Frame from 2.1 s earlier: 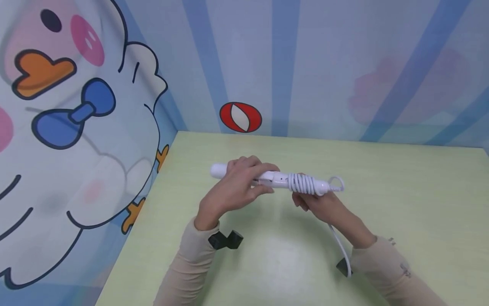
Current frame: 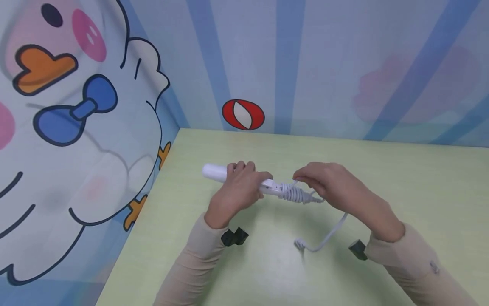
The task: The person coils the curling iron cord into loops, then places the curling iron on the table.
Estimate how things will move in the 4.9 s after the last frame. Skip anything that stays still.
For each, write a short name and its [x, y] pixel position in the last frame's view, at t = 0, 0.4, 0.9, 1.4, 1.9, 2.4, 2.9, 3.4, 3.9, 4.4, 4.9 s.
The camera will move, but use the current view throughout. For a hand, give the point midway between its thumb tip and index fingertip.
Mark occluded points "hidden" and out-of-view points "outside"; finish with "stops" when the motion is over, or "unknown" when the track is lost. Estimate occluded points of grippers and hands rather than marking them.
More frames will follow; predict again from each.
white curling iron with cord: [267, 186] [274, 198] [280, 199] [283, 180] [283, 170] [276, 166] [269, 165] [272, 179] [279, 195] [278, 200] [273, 193]
left hand: [266, 186] [271, 199] [278, 197] [280, 180] [282, 170] [276, 167] [268, 167] [271, 180] [278, 196] [275, 200] [272, 194]
right hand: [294, 180] [299, 181] [300, 183] [294, 189] [289, 188] [283, 195] [288, 196] [295, 183] [300, 176] [295, 182] [287, 199]

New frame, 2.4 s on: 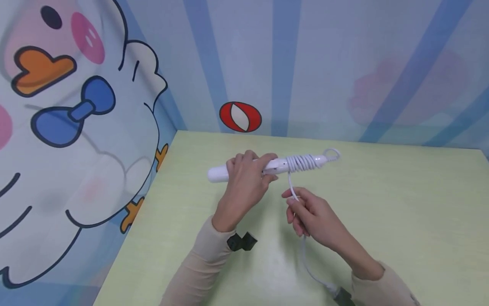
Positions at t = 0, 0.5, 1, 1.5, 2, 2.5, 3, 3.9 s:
white curling iron with cord: [274, 167] [266, 166] [269, 180] [276, 196] [275, 201] [271, 193] [270, 183] [265, 174]
left hand: [273, 168] [265, 168] [268, 181] [275, 196] [272, 200] [269, 195] [270, 184] [264, 176]
right hand: [281, 195] [286, 196] [292, 183] [297, 176] [292, 182] [284, 200] [275, 199] [280, 199]

